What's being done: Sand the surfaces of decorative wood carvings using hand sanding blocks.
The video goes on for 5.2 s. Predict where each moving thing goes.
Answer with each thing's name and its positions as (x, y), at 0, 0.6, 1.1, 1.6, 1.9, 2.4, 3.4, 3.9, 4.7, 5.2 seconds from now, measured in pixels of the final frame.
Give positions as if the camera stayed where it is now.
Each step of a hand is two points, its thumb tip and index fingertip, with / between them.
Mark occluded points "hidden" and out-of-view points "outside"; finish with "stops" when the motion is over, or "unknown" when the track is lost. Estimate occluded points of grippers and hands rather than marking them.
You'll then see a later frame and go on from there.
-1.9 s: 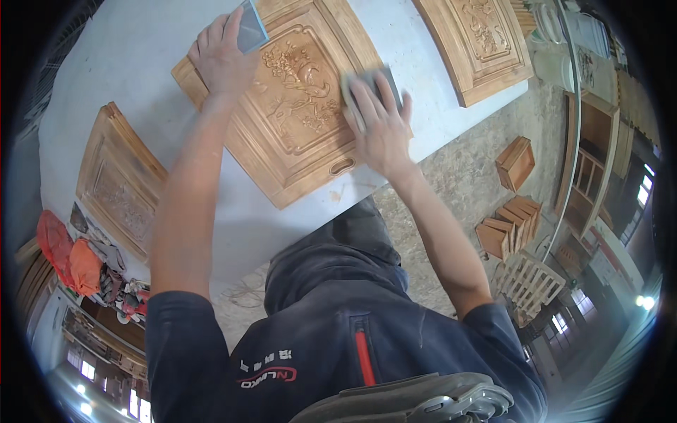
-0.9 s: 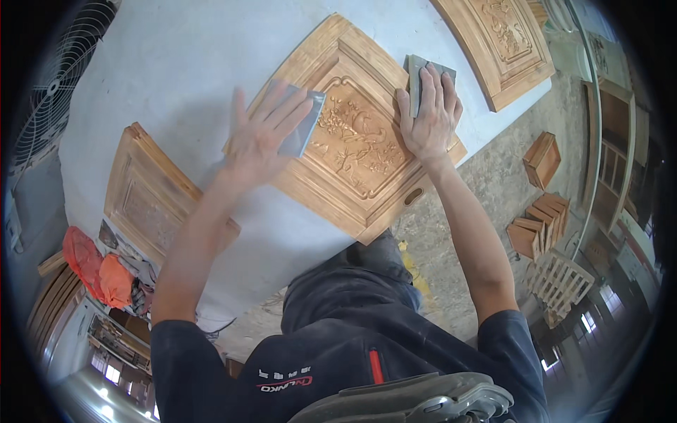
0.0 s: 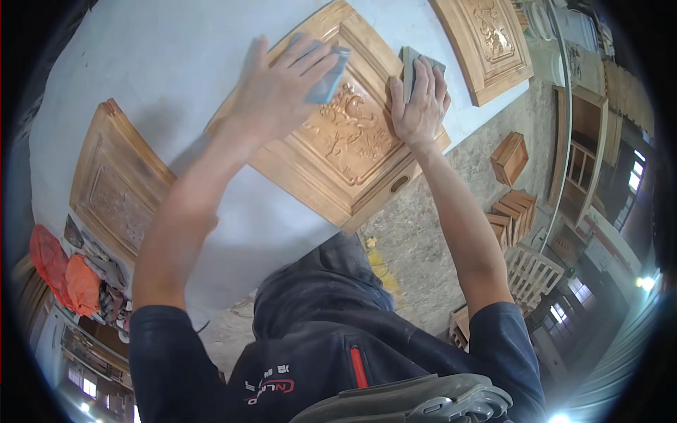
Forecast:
blue-edged sanding block: (319, 70) (307, 181) (303, 173) (267, 137) (268, 143) (272, 146) (274, 141) (246, 125) (351, 81) (356, 84)
gray sanding block with pale yellow edge: (422, 73) (420, 64) (418, 56) (422, 60) (407, 158) (383, 181) (359, 203) (407, 212) (376, 191) (384, 184)
left hand: (298, 102)/(324, 64) (315, 207)/(319, 170) (306, 184)/(313, 152) (294, 135)/(253, 114) (304, 139)/(249, 114) (308, 145)/(252, 115) (290, 138)/(267, 119) (268, 132)/(240, 109) (349, 99)/(368, 66) (355, 105)/(372, 70)

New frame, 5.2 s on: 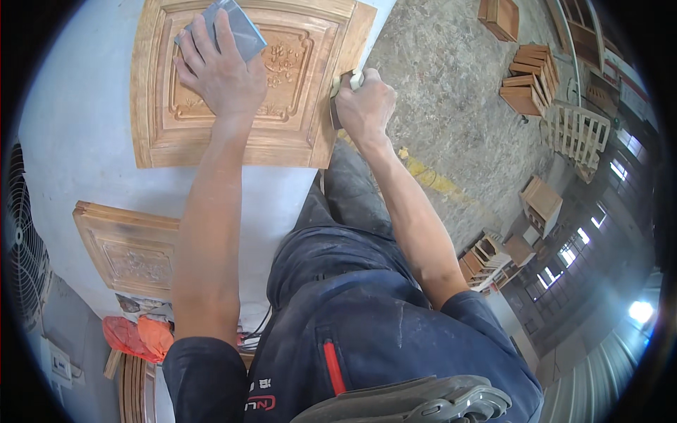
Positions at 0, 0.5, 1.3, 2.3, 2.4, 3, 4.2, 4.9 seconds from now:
blue-edged sanding block: (233, 32) (232, 33) (200, 56) (233, 129) (230, 129) hidden hidden hidden
gray sanding block with pale yellow edge: (344, 97) (345, 101) (401, 80) (341, 56) (339, 61) (338, 62) (329, 72) (335, 57)
left hand: (254, 47)/(229, 11) (255, 43)/(226, 10) (230, 52)/(173, 41) (234, 134)/(196, 165) (234, 137)/(191, 168) (241, 138)/(197, 169) (234, 140)/(193, 175) (239, 143)/(196, 176)
right hand: (343, 84)/(354, 92) (342, 75)/(355, 86) (398, 72)/(391, 58) (339, 59)/(330, 63) (339, 63)/(331, 67) (334, 71)/(325, 69) (328, 71)/(321, 74) (321, 60)/(320, 57)

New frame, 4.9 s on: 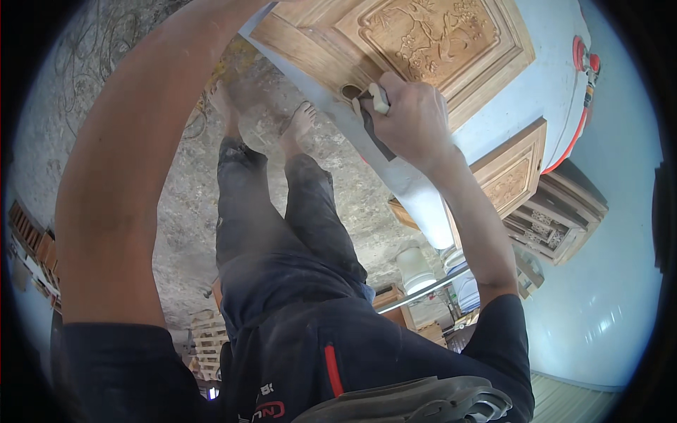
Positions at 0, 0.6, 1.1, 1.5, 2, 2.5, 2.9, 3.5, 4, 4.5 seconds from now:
gray sanding block with pale yellow edge: (374, 112) (363, 103) (373, 106) (375, 110) (377, 113) (429, 166) (416, 132) (492, 71) (473, 75) (456, 106)
left hand: outside outside outside outside (325, 0)/outside outside outside outside outside outside
right hand: (378, 98)/(386, 99) (366, 95)/(375, 92) (374, 104)/(387, 101) (377, 108)/(391, 104) (375, 106)/(390, 102) (424, 166)/(429, 152) (378, 119)/(425, 109) (460, 58)/(482, 63) (453, 58)/(476, 61) (434, 80)/(464, 86)

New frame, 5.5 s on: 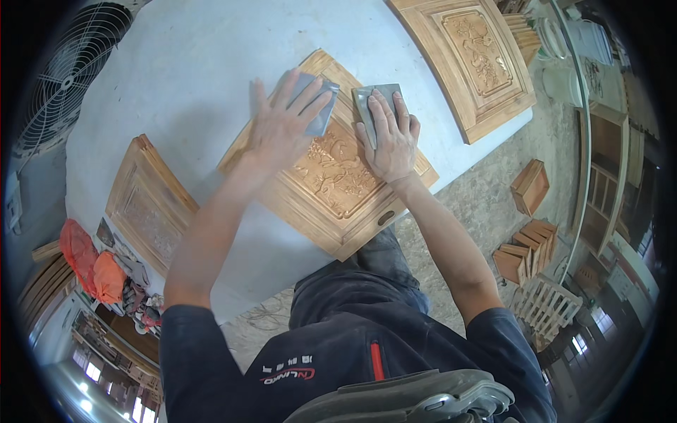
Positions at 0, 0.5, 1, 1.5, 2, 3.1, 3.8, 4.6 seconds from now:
blue-edged sanding block: (310, 103) (289, 124) (270, 189) (260, 183) (339, 238) (274, 199) (274, 201) (285, 203)
gray sanding block with pale yellow edge: (378, 110) (384, 112) (383, 103) (374, 96) (381, 86) (365, 210) (369, 136) (335, 125)
left hand: (307, 129)/(325, 95) (285, 153)/(297, 120) (289, 207)/(282, 177) (281, 201)/(281, 177) (355, 246)/(343, 221) (298, 191)/(264, 188) (303, 197)/(267, 194) (316, 203)/(276, 192)
right hand: (357, 125)/(372, 98) (359, 124)/(373, 97) (362, 120)/(374, 95) (358, 115)/(369, 89) (363, 107)/(377, 71) (363, 225)/(349, 213) (358, 171)/(357, 138) (303, 157)/(307, 127)

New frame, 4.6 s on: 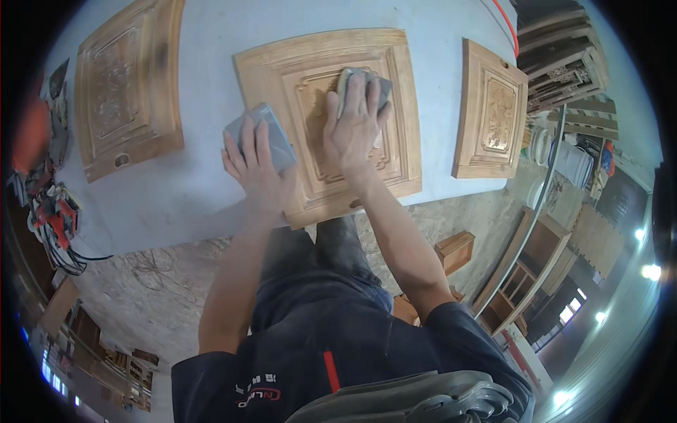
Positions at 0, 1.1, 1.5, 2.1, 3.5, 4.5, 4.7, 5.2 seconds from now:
blue-edged sanding block: (261, 140) (256, 131) (251, 131) (253, 134) (260, 143) (263, 139) (256, 140) (240, 52)
gray sanding block with pale yellow edge: (364, 92) (319, 110) (383, 178) (377, 157) (356, 139) (372, 137) (376, 171) (385, 210)
left hand: (290, 158)/(264, 122) (278, 149)/(249, 117) (276, 142)/(246, 115) (276, 138)/(244, 112) (283, 163)/(253, 127) (285, 162)/(251, 126) (283, 161)/(249, 124) (261, 73)/(241, 39)
right hand: (314, 102)/(336, 79) (293, 143)/(301, 109) (356, 194)/(364, 166) (347, 170)/(365, 139) (321, 147)/(345, 117) (344, 158)/(369, 133) (345, 173)/(369, 151) (375, 219)/(397, 204)

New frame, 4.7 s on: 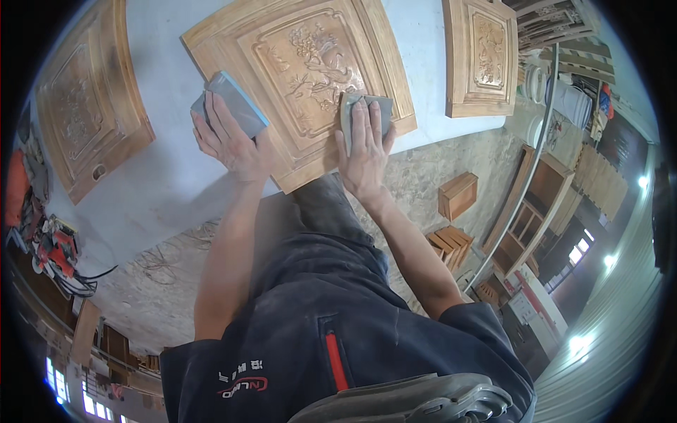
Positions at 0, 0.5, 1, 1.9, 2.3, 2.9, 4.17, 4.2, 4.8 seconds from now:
carved wooden door panel: (309, 74) (309, 74) (303, 72) (320, 84) (325, 86) stops
blue-edged sanding block: (232, 108) (195, 25) (193, 40) (264, 22) (266, 21) (267, 19) (275, 22) (277, 21) (275, 11)
gray sanding block with pale yellow edge: (366, 118) (383, 159) (397, 116) (314, 19) (376, 117) (368, 89) (274, 126) (272, 123) (355, 112)
left hand: (265, 124)/(221, 94) (223, 40)/(193, 12) (206, 56)/(189, 31) (266, 38)/outside (271, 43)/(266, 0) (273, 43)/(265, 1) (282, 24)/outside (284, 25)/outside (290, 34)/outside
right hand: (333, 126)/(356, 98) (373, 170)/(394, 151) (397, 112)/(382, 110) (286, 48)/(292, 10) (340, 115)/(364, 96) (322, 97)/(355, 77) (245, 141)/(274, 113) (236, 142)/(264, 111) (316, 107)/(351, 95)

